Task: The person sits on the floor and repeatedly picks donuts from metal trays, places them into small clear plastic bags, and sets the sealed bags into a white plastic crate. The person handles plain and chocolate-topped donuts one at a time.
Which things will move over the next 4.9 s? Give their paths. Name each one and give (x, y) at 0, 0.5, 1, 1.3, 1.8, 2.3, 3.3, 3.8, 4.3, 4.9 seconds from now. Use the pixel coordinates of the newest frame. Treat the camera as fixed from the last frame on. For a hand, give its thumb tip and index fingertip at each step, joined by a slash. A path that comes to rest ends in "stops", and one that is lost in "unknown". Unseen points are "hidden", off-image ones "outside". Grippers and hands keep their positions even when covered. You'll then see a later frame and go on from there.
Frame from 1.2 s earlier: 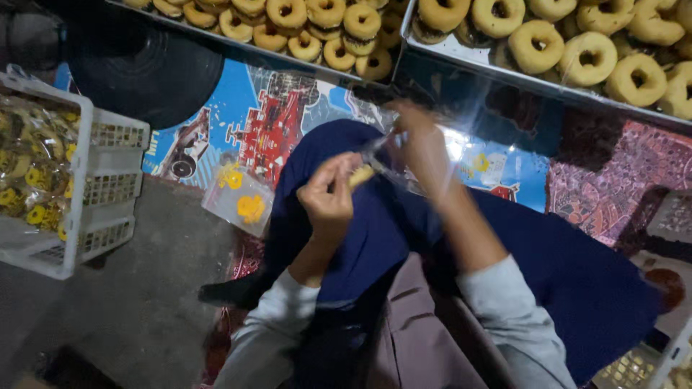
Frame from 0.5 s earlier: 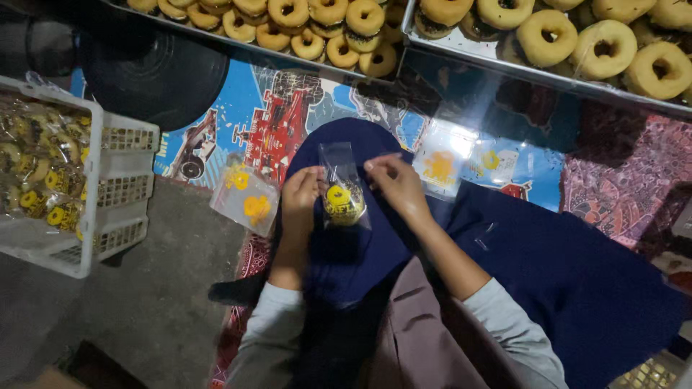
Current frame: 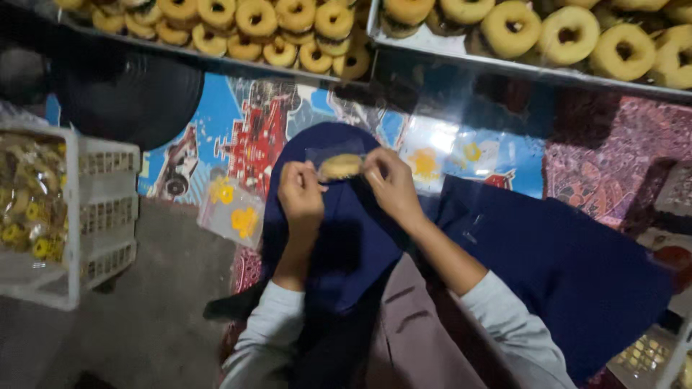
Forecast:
donut in clear plastic bag: (341, 166) (494, 147) (499, 152) stops
clear plastic bag with yellow logo: (424, 161) (434, 157) (444, 137) (498, 60) outside (470, 2) (357, 173) (346, 180) (351, 178) (387, 167)
chocolate-topped donut: hidden hidden hidden hidden outside (483, 16) (355, 177) (345, 190) (351, 184) (388, 168)
left hand: (312, 161)/(316, 173) (433, 134)/(436, 124) (444, 92)/(436, 59) (485, 94)/(487, 62) outside (441, 2)/outside (340, 174)/(347, 163) (308, 160)/(324, 153) (326, 169)/(330, 167) (368, 182)/(366, 180)
right hand: (371, 163)/(372, 164) (520, 129)/(519, 131) (467, 111)/(474, 95) (476, 105)/(490, 73) outside (467, 45)/outside (372, 156)/(364, 130) (362, 172)/(355, 165) (358, 147)/(352, 157) (396, 168)/(407, 152)

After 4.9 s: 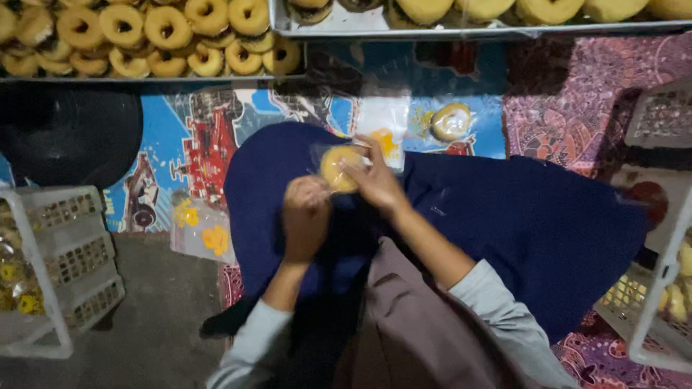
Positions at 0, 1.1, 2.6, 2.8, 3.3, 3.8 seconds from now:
clear plastic bag with yellow logo: (341, 168) hidden (450, 125) stops
chocolate-topped donut: (342, 169) hidden (450, 125) stops
clear plastic bag with yellow logo: (383, 135) (418, 124) (322, 7) (323, 75) (291, 212) (308, 199)
chocolate-topped donut: hidden hidden (341, 8) (319, 73) (273, 229) (295, 213)
left hand: (323, 188)/(320, 186) (438, 85)/(436, 69) (281, 39)/(287, 6) (305, 108)/(295, 92) (256, 192)/(265, 187) (281, 191)/(284, 182)
right hand: (352, 165)/(360, 146) (453, 98)/(457, 81) (332, 49)/outside (320, 120)/(337, 56) (289, 210)/(283, 188) (298, 175)/(278, 156)

